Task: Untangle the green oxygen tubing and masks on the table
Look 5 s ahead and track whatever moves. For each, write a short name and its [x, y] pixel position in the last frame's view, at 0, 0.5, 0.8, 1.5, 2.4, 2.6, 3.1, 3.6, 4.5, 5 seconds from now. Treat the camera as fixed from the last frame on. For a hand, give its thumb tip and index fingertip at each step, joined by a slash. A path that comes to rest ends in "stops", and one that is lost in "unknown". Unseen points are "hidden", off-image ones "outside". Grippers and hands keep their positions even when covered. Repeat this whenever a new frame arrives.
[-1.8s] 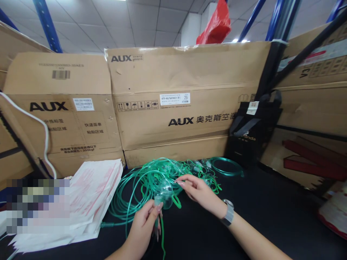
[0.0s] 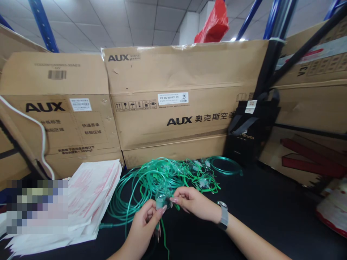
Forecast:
clear green oxygen mask with strap: [164, 197] [166, 200] [161, 192] [156, 189] [158, 191] stops
left hand: [164, 207]/[158, 216] [165, 209]/[158, 221] [162, 202]/[155, 213] [155, 197]/[155, 210] [157, 199]/[156, 212] [158, 199]/[156, 212] [158, 200]/[156, 213] [158, 201]/[156, 213] stops
right hand: [171, 198]/[176, 205] [179, 212]/[180, 219] [172, 215]/[173, 224] [210, 157]/[206, 160] [182, 191]/[175, 186] [185, 191]/[179, 185] [189, 190]/[180, 177] [191, 186]/[185, 182] [208, 157]/[208, 157] [248, 149]/[250, 150]

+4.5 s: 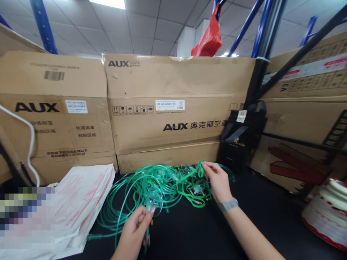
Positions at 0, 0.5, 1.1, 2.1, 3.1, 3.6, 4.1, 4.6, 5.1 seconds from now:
clear green oxygen mask with strap: [154, 200] [154, 200] [154, 201] [156, 202] [156, 202] [156, 202] [157, 198] [168, 209] [169, 214]
clear green oxygen mask with strap: [171, 176] [174, 175] [175, 176] [172, 176] [175, 169] [167, 174] [161, 176] stops
left hand: [153, 209]/[150, 223] [153, 210]/[149, 223] [152, 211]/[150, 224] [154, 211]/[150, 225] [154, 212]/[150, 224] [155, 212]/[150, 224] [155, 210]/[155, 219] [163, 224]/[164, 226] [161, 217]/[159, 233]
right hand: [203, 163]/[202, 163] [240, 156]/[241, 157] [227, 157]/[227, 155] [183, 198]/[186, 195] [196, 170]/[196, 172] [176, 188]/[178, 191] [170, 191]/[172, 199] [169, 200]/[164, 193] [167, 198]/[164, 198]

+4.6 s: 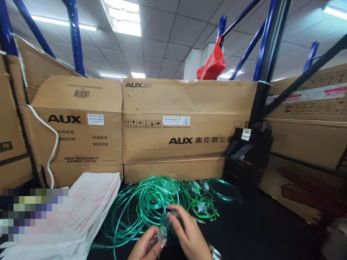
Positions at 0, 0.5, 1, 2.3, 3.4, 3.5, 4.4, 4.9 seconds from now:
clear green oxygen mask with strap: [169, 225] [170, 231] [191, 190] [197, 197] hidden hidden hidden hidden
clear green oxygen mask with strap: [164, 190] [164, 190] [164, 190] [164, 190] [164, 190] [164, 190] [146, 167] [160, 224]
green oxygen tubing: hidden hidden [152, 207] [151, 207] [137, 203] [138, 204] [122, 145] [136, 216]
left hand: [164, 241]/[164, 244] [162, 233]/[159, 250] [165, 235]/[169, 257] [146, 219]/[148, 208] [124, 190]/[128, 196] [127, 192]/[128, 197] [117, 122]/[125, 131] [134, 190]/[139, 199]
right hand: [171, 216]/[167, 208] [170, 213]/[167, 213] [201, 183]/[198, 180] [196, 188]/[195, 185] [179, 200]/[176, 191] [179, 200]/[177, 190] [175, 203]/[173, 195] [169, 214]/[165, 201]

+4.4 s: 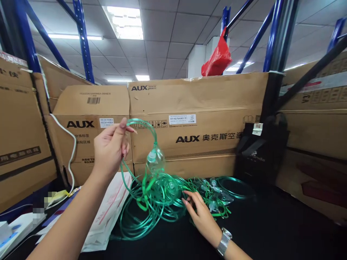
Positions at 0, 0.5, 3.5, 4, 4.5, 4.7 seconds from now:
clear green oxygen mask with strap: [155, 163] [171, 218] hidden hidden hidden hidden
green oxygen tubing: [133, 144] [148, 210] hidden [148, 174] [160, 223] [165, 229]
left hand: [127, 124]/[135, 132] [145, 186]/[150, 195] unknown
right hand: [185, 200]/[182, 193] [179, 209]/[175, 198] [163, 174]/[167, 174] [188, 157]/[180, 150] [195, 197]/[184, 177] [202, 188]/[193, 173]

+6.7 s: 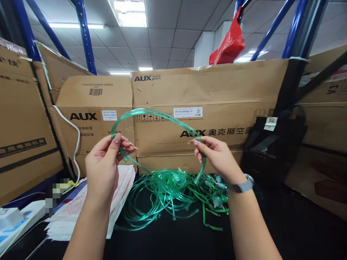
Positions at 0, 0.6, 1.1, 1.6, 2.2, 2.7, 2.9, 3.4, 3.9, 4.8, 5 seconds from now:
green oxygen tubing: [158, 130] [134, 135] [165, 132] [182, 150] [213, 153] [161, 159] [166, 162] [175, 158] [204, 143] [168, 162] [162, 176]
left hand: [123, 138]/[126, 140] [106, 135]/[108, 137] [140, 144]/[144, 145] [191, 198]/[185, 188] [157, 176]/[156, 171] [176, 187]/[179, 178] [174, 173]/[170, 179] [179, 179]/[173, 177] [163, 185]/[154, 188] [161, 160]/[157, 166] [156, 156]/[153, 165]
right hand: [195, 143]/[191, 144] [159, 174]/[171, 186] [196, 133]/[189, 145] [195, 133]/[191, 144] [262, 124]/[251, 137] [171, 149]/[170, 156] [176, 146]/[175, 154] [195, 134]/[191, 141] [247, 124]/[237, 134] [190, 138]/[186, 145] [186, 143]/[185, 148]

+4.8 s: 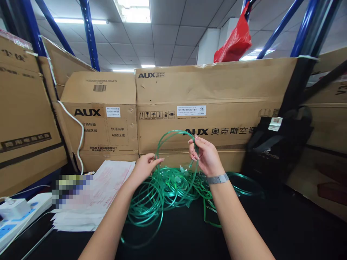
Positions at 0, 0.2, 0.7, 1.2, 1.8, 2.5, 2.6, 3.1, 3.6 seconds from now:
green oxygen tubing: [171, 159] [165, 173] [164, 186] [175, 179] [169, 191] [156, 190] [156, 190] [199, 171] [241, 147]
left hand: [164, 157]/[160, 163] [159, 153]/[156, 162] [161, 156]/[158, 159] [163, 156]/[162, 163] [166, 151]/[167, 160] [143, 137]/[145, 153] [143, 137]/[144, 153] [194, 191]/[193, 165] [169, 172]/[172, 170]
right hand: [194, 136]/[189, 142] [189, 141]/[188, 146] [169, 156]/[167, 158] [207, 130]/[203, 135] [179, 148]/[176, 150] [142, 202]/[144, 202] [140, 201]/[142, 207] [200, 134]/[202, 141] [256, 127]/[265, 138]

